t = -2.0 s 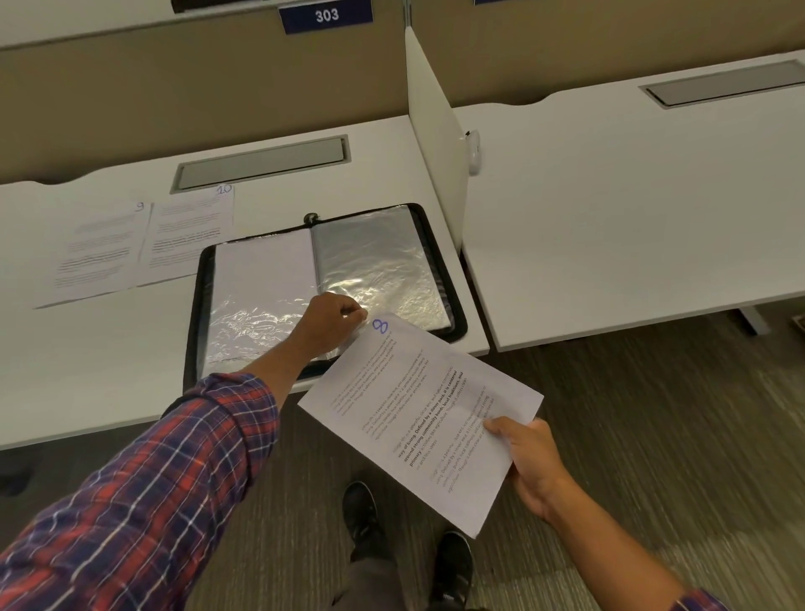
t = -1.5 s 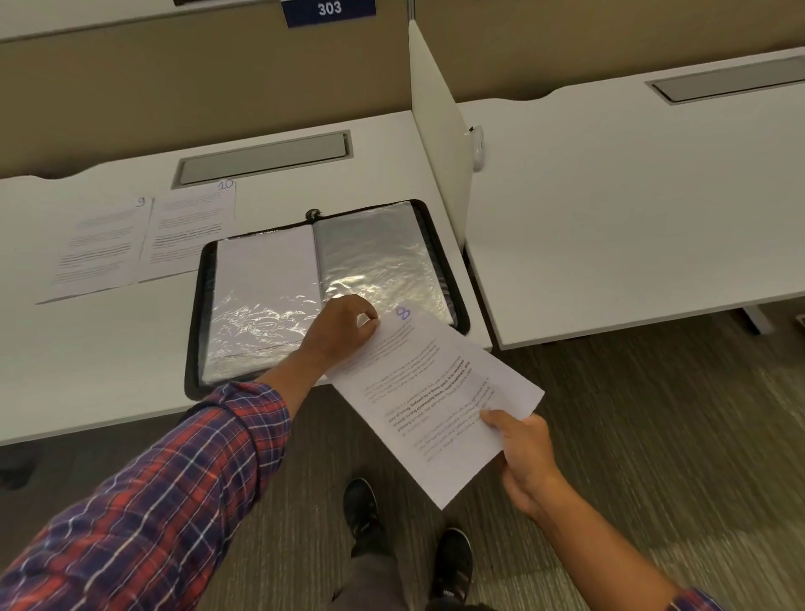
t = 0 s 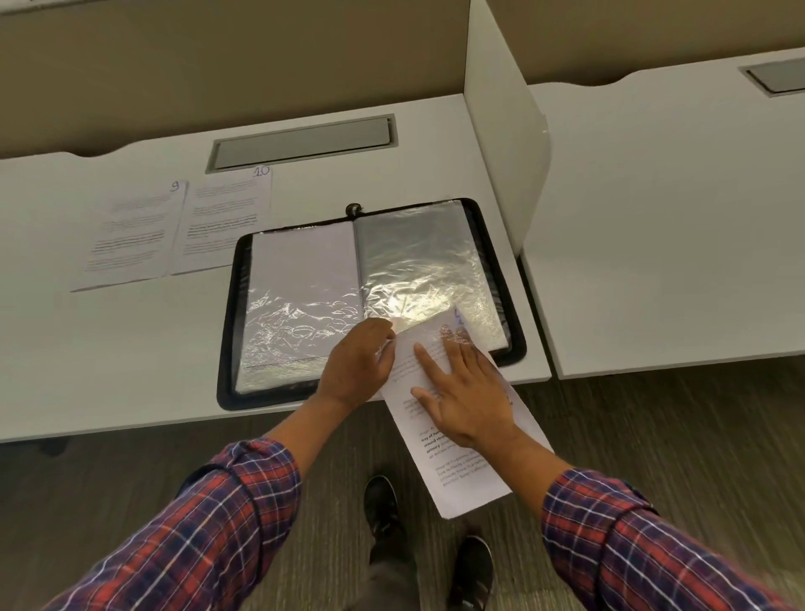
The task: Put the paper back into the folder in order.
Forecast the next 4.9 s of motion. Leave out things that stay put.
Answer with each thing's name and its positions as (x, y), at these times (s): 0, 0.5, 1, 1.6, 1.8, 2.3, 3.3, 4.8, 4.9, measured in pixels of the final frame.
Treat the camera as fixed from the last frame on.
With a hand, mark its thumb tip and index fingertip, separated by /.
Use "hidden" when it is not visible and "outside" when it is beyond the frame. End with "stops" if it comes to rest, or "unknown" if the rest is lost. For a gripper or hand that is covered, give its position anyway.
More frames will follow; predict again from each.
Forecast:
printed sheet numbered 8: (460, 409) (445, 396) (436, 397) (434, 391) (436, 383) (440, 384) (434, 368) (414, 272) (414, 270)
left hand: (392, 345)/(389, 339) (391, 351)/(388, 351) (392, 354)/(391, 354) (404, 352)/(404, 341) (407, 351)/(407, 343) stops
right hand: (416, 385)/(425, 337) (396, 369)/(412, 330) (384, 370)/(392, 328) (413, 366)/(434, 328) (416, 356)/(435, 323) (497, 390)/(510, 386) (458, 435)/(463, 420) (437, 331)/(429, 338) (435, 327)/(426, 335)

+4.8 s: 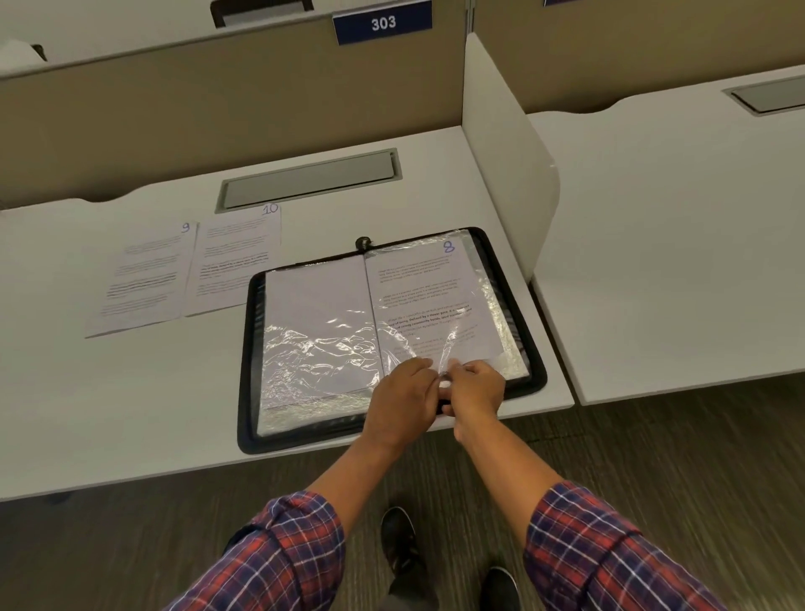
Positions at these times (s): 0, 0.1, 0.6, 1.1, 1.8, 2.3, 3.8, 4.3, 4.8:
printed sheet numbered 8: (431, 306) (431, 303) (432, 306) (430, 306) (324, 299) (317, 332) (334, 323) stops
clear plastic sleeve: (440, 315) (441, 313) (440, 312) (434, 313) (333, 303) (327, 343) (340, 329) stops
left hand: (432, 382)/(433, 380) (431, 383)/(432, 378) (435, 381)/(436, 373) (441, 383)/(442, 384) (310, 305)/(309, 298) (272, 360)/(259, 351) (208, 331)/(198, 315) (136, 319)/(132, 302) (102, 300)/(84, 290)
right hand: (457, 363)/(450, 371) (455, 359)/(447, 368) (516, 353)/(510, 365) (487, 338)/(479, 354) (305, 363)/(303, 358) (315, 362)/(341, 329) (234, 322)/(257, 292) (123, 319)/(156, 285) (98, 330)/(138, 295)

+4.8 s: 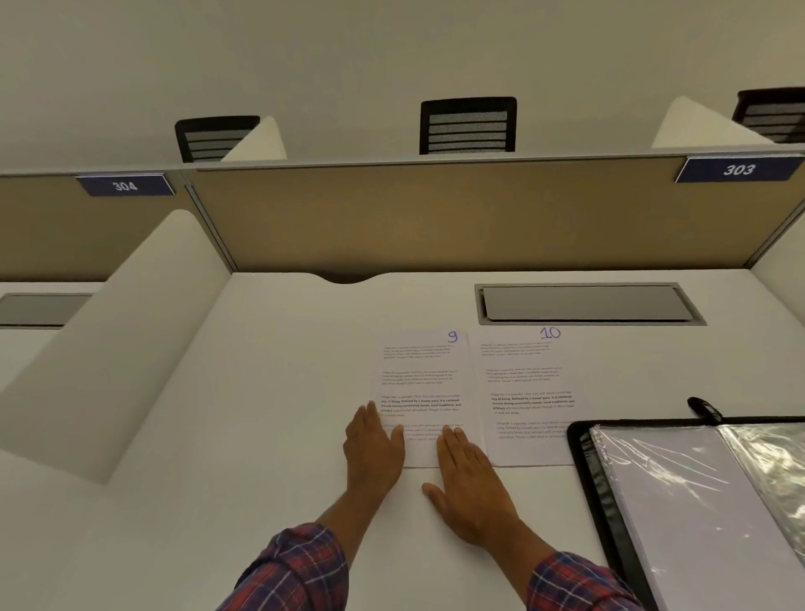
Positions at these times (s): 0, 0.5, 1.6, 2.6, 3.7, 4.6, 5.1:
printed sheet numbered 9: (421, 394) (422, 397) (438, 367) (706, 530) outside outside outside
clear plastic sleeve: (774, 472) (774, 472) (774, 472) (774, 472) (723, 483) (725, 459) (735, 476)
left hand: (395, 424)/(365, 402) (387, 394)/(386, 397) (409, 396)/(407, 380) (715, 595)/(705, 565) outside outside outside
right hand: (427, 481)/(444, 430) (426, 485)/(443, 432) (520, 420)/(531, 412) outside outside outside outside

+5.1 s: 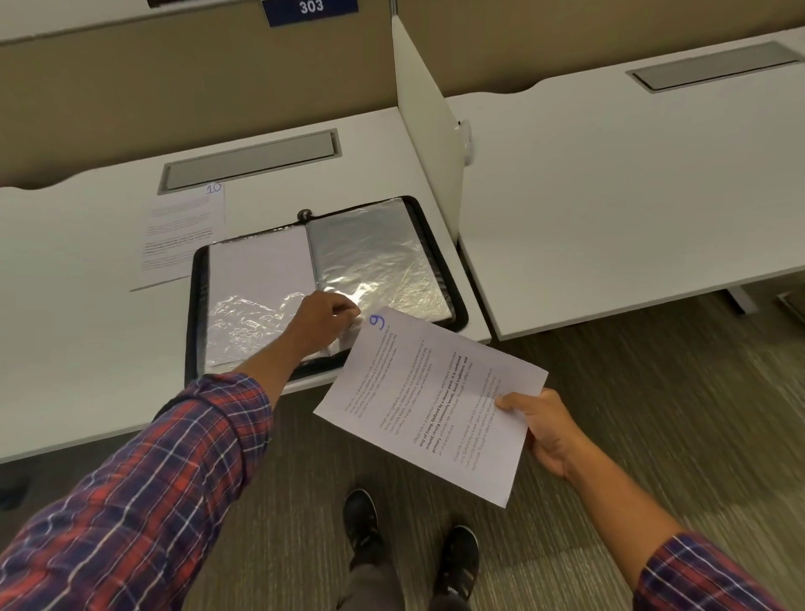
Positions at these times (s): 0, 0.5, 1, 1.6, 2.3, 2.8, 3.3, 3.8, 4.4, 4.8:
printed sheet numbered 9: (431, 403) (429, 407) (433, 388) (420, 382) (424, 372) (415, 360) (393, 367) (396, 364) (390, 354) (389, 352)
left hand: (353, 313)/(355, 318) (356, 313)/(360, 319) (364, 322)/(366, 326) (380, 331)/(371, 327) (359, 334)/(361, 321) (347, 327)/(346, 322) (350, 326)/(352, 326) (350, 327)/(353, 327) (361, 326)/(361, 323) (369, 324)/(367, 326)
right hand: (496, 402)/(497, 381) (494, 405)/(493, 387) (495, 397)/(494, 379) (452, 364)/(477, 323) (371, 376)/(371, 337) (363, 350)/(373, 314) (351, 338)/(359, 305) (341, 342)/(352, 301) (370, 328)/(391, 296) (433, 337)/(447, 330)

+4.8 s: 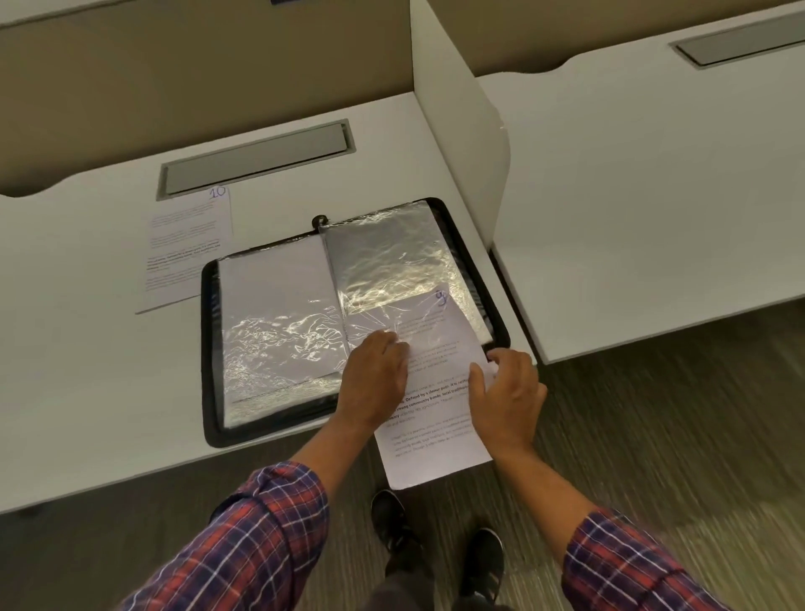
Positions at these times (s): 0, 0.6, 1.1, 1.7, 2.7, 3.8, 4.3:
printed sheet numbered 9: (428, 384) (433, 390) (428, 369) (418, 348) (390, 275) (367, 273) (275, 253)
clear plastic sleeve: (402, 283) (405, 288) (407, 290) (408, 292) (400, 285) (372, 281) (278, 260)
left hand: (404, 354)/(401, 354) (416, 349)/(413, 338) (421, 350)/(418, 337) (413, 351)/(409, 352) (406, 346)/(411, 355) (369, 309)/(385, 321) (261, 248)/(269, 254)
right hand: (476, 367)/(492, 359) (492, 450)/(490, 441) (472, 424)/(472, 412) (450, 414)/(452, 399) (419, 332)/(411, 334) (418, 299)/(413, 306) (265, 325)/(265, 327)

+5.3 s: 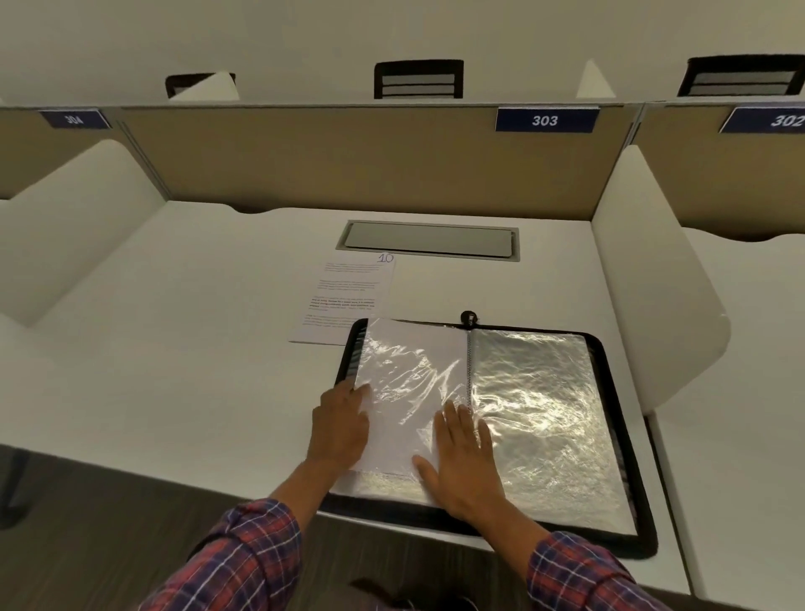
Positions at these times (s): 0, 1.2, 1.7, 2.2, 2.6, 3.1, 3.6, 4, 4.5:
printed sheet numbered 10: (345, 296) (345, 296) (343, 297) (336, 280) (304, 240) (364, 264) (457, 331) (552, 403) (619, 456)
clear plastic sleeve: (409, 406) (399, 385) stops
left hand: (366, 413)/(365, 388) (300, 320)/(294, 307) (309, 285)/(306, 296) (293, 280)/(299, 280) (265, 252)/(270, 247) (316, 283)/(321, 273) (409, 354)/(415, 342) (493, 418)/(501, 411) (526, 517)/(527, 488)
right hand: (416, 453)/(440, 408) (303, 342)/(340, 322) (303, 353)/(338, 349) (296, 332)/(339, 317) (323, 302)/(362, 296) (370, 313)/(380, 312) (481, 393)/(492, 387) (595, 481)/(607, 471) (666, 553)/(678, 534)

